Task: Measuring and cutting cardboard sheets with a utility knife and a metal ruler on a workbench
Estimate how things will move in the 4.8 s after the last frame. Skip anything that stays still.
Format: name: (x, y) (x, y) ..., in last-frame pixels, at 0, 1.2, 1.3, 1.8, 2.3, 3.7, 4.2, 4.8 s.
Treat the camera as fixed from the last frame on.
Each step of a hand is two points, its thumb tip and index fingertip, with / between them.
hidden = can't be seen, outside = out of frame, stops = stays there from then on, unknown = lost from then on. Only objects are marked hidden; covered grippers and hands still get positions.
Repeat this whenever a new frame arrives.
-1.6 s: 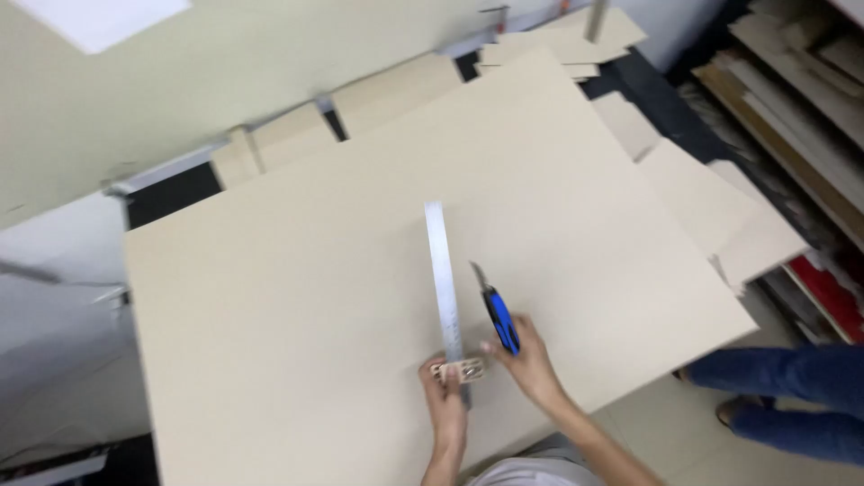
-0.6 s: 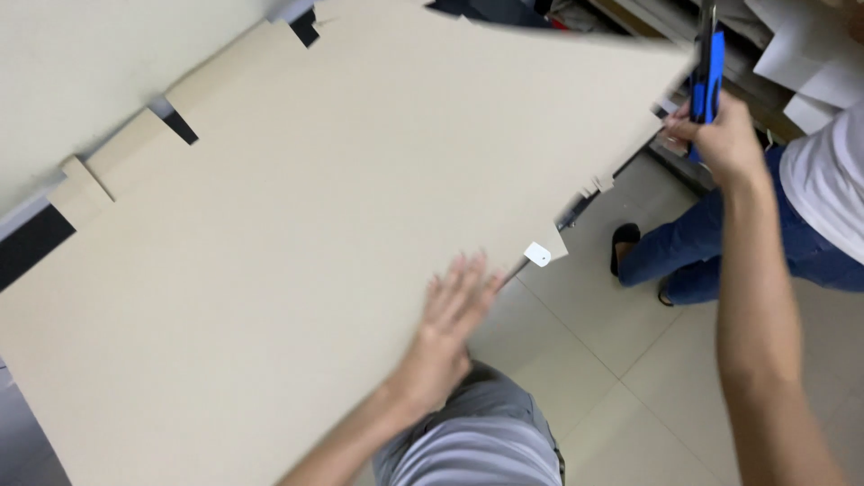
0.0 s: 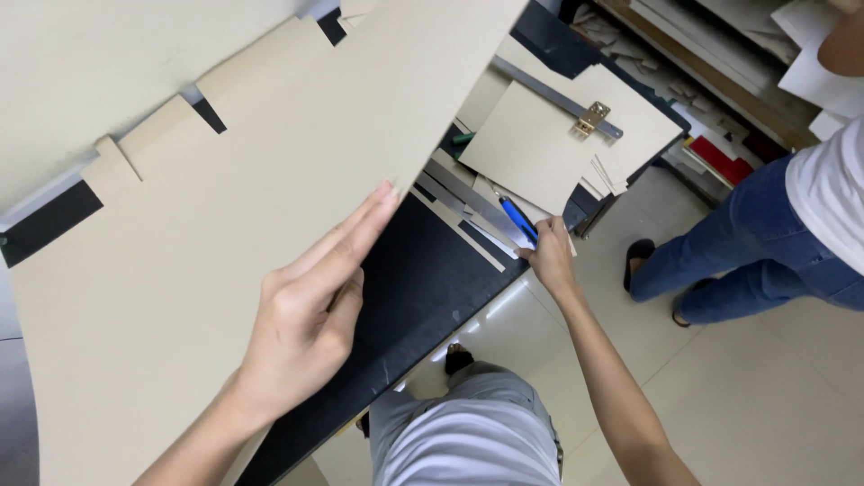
large beige cardboard sheet: (236, 216) (314, 248) (314, 248) (293, 255) (237, 292) hidden (228, 267) (228, 267)
blue utility knife: (517, 219) (566, 306) (539, 311) (440, 319) (387, 346) (441, 264) (598, 94) (480, 238)
short steel ruler with wooden stop: (556, 97) (556, 97) (556, 97) (556, 97) (556, 97) (556, 97) (536, 90) (397, 153)
long steel ruler: (456, 188) (553, 228) (529, 233) (428, 251) (345, 258) (355, 241) (350, 247) (350, 247)
left hand: (346, 269)/(389, 204) (396, 280)/(382, 254) (264, 323)/(236, 312) (142, 459)/(121, 466) outside unknown
right hand: (516, 250)/(536, 238) (529, 330)/(541, 324) (504, 326)/(515, 322) (414, 337)/(428, 335) (363, 364)/(373, 357) (444, 294)/(452, 280) (579, 125)/(607, 120) (443, 271)/(444, 262)

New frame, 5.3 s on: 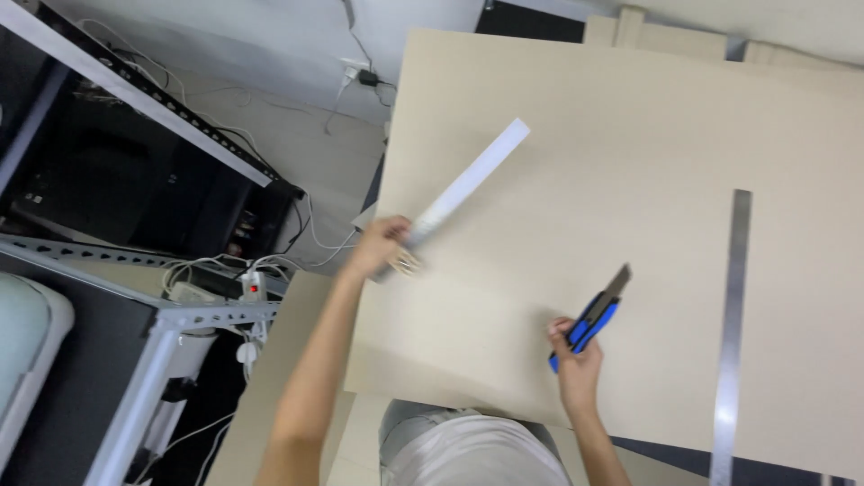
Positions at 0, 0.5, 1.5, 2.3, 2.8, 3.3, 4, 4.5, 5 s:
blue utility knife: (594, 317) (610, 323) (612, 326) hidden hidden hidden (560, 217) (545, 196) (532, 236)
short steel ruler with wooden stop: (452, 198) (431, 187) (436, 191) (422, 196) (421, 193) (423, 189) (429, 187) stops
left hand: (406, 242)/(417, 234) (393, 187)/(386, 158) (402, 188)/(392, 122) (486, 237)/(507, 217) (494, 231)/(509, 218) (494, 231)/(510, 216) (496, 229)/(512, 218) (498, 219)/(520, 215) (496, 220)/(524, 214)
right hand: (553, 329)/(559, 332) (568, 314)/(576, 319) (568, 315)/(578, 319) unknown

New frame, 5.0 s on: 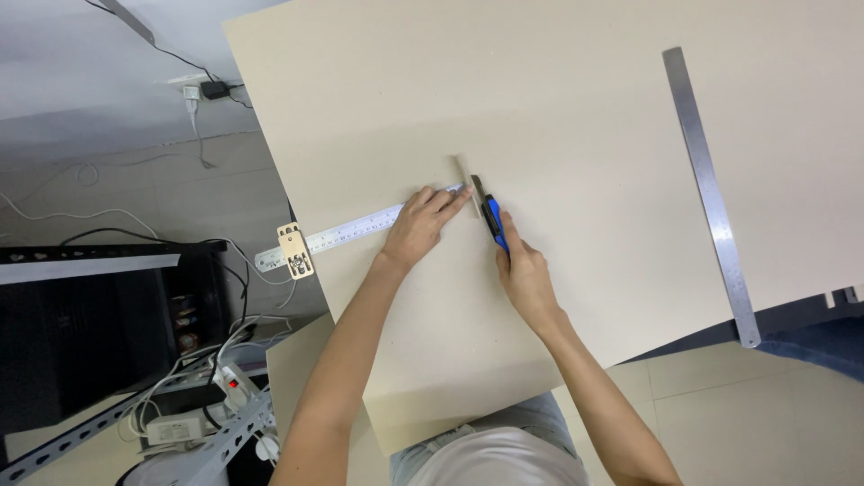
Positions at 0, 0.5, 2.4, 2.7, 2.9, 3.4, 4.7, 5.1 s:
blue utility knife: (493, 219) (487, 220) (714, 243) (687, 286) (664, 298) (712, 355) (467, 250) (480, 236)
short steel ruler with wooden stop: (362, 227) (359, 227) (336, 237) (460, 207) (751, 130) outside hidden hidden
long steel ruler: (710, 194) (710, 194) (710, 194) (666, 210) (653, 212) (688, 254) (413, 162) (412, 166)
left hand: (444, 212)/(471, 193) (442, 215)/(468, 192) (331, 308)/(309, 316) (486, 281)/(452, 260) (711, 225)/(693, 217) outside (353, 263)/(309, 238) (435, 218)/(400, 141)
right hand: (502, 253)/(504, 216) (505, 250)/(490, 213) (702, 258)/(722, 259) (671, 314)/(696, 304) (653, 326)/(678, 316) (705, 365)/(707, 349) (465, 273)/(474, 261) (487, 266)/(488, 226)

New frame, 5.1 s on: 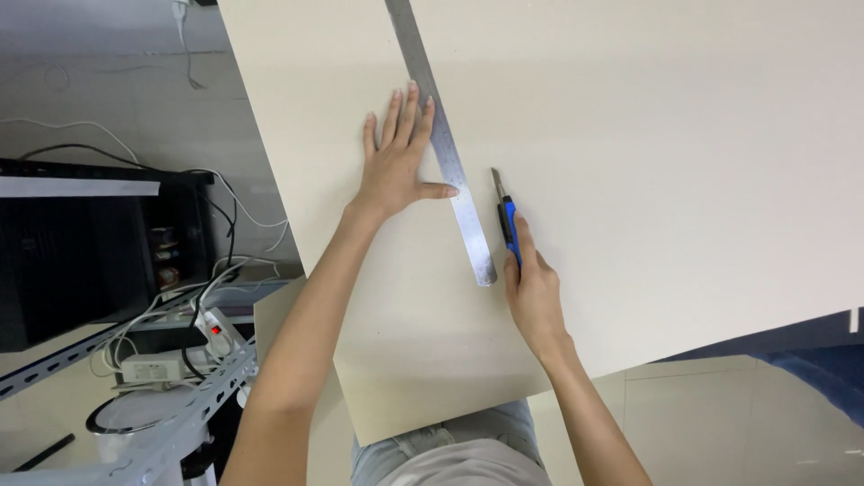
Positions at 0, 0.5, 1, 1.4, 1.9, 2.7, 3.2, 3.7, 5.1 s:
blue utility knife: (509, 227) (503, 222) (504, 227) (503, 230) (501, 230) (502, 231) (504, 213) outside outside
long steel ruler: (439, 132) (443, 131) (455, 105) (448, 75) (448, 76) (448, 77) (452, 84) (455, 95) (451, 94)
left hand: (458, 197)/(431, 103) (461, 195)/(424, 93) (465, 182)/(441, 71) (468, 177)/(442, 68) (467, 177)/(442, 67) (467, 178)/(443, 65) (466, 176)/(443, 66) (463, 176)/(445, 75) (459, 172)/(440, 69)
right hand: (512, 261)/(520, 218) (510, 266)/(507, 216) (506, 271)/(502, 218) (505, 277)/(502, 226) (503, 275)/(500, 225) (502, 273)/(499, 224) (520, 257)/(507, 206) outside outside

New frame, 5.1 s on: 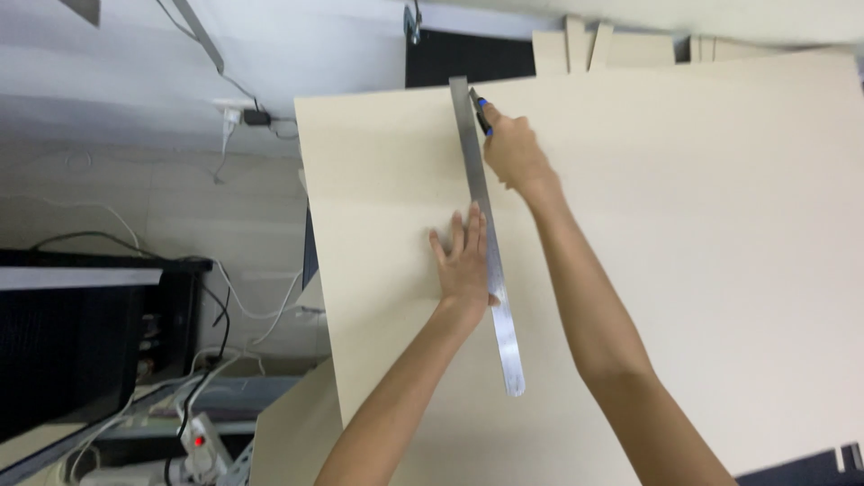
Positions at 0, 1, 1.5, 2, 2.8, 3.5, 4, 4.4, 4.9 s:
large beige cardboard sheet: (628, 263) (628, 263) (628, 263) (628, 263) (628, 263) (655, 318) (679, 312) (677, 365) (677, 365)
blue utility knife: (482, 115) (483, 106) (537, 348) (488, 100) (548, 336) outside (624, 443) (603, 449) (551, 472)
long steel ruler: (486, 234) (479, 231) (480, 230) (488, 228) (519, 277) outside outside outside (625, 484)
left hand: (493, 302)/(482, 217) (497, 308)/(486, 219) (497, 305)/(485, 219) (496, 307)/(485, 222) (492, 312)/(485, 226) (389, 399)/(347, 387) (347, 325)/(336, 321) (442, 363)/(428, 312) (502, 408)/(506, 324)
right hand: (492, 141)/(483, 110) (495, 126)/(487, 98) (552, 379)/(535, 334) (495, 122)/(495, 92) (570, 359)/(557, 328) outside (600, 468)/(614, 464) (590, 483)/(610, 460) outside/(558, 467)

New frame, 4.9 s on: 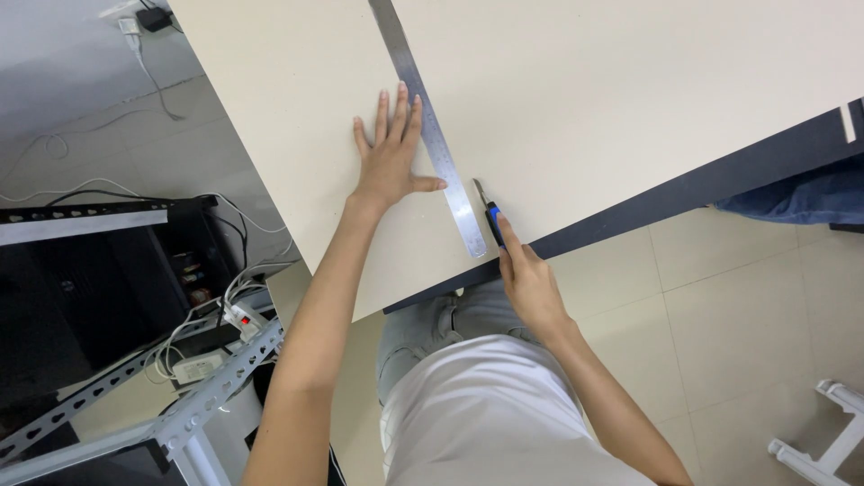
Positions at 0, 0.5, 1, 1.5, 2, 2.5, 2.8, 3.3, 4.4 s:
blue utility knife: (495, 223) (492, 227) (492, 230) (500, 221) (497, 227) (491, 221) (491, 220) (492, 221) (524, 304)
long steel ruler: (424, 112) (425, 114) (472, 62) (511, 72) (442, 90) (412, 88) (411, 99) (408, 116) (397, 129)
left hand: (444, 188)/(414, 97) (447, 188)/(415, 97) (448, 189)/(421, 98) (461, 209)/(438, 133) (454, 195)/(423, 106) stops
right hand: (502, 256)/(500, 216) (500, 265)/(494, 220) (501, 267)/(489, 222) (506, 261)/(495, 219) (508, 263)/(497, 219) (507, 255)/(495, 216) (508, 255)/(494, 216) (511, 249)/(494, 214) (545, 334)/(524, 288)

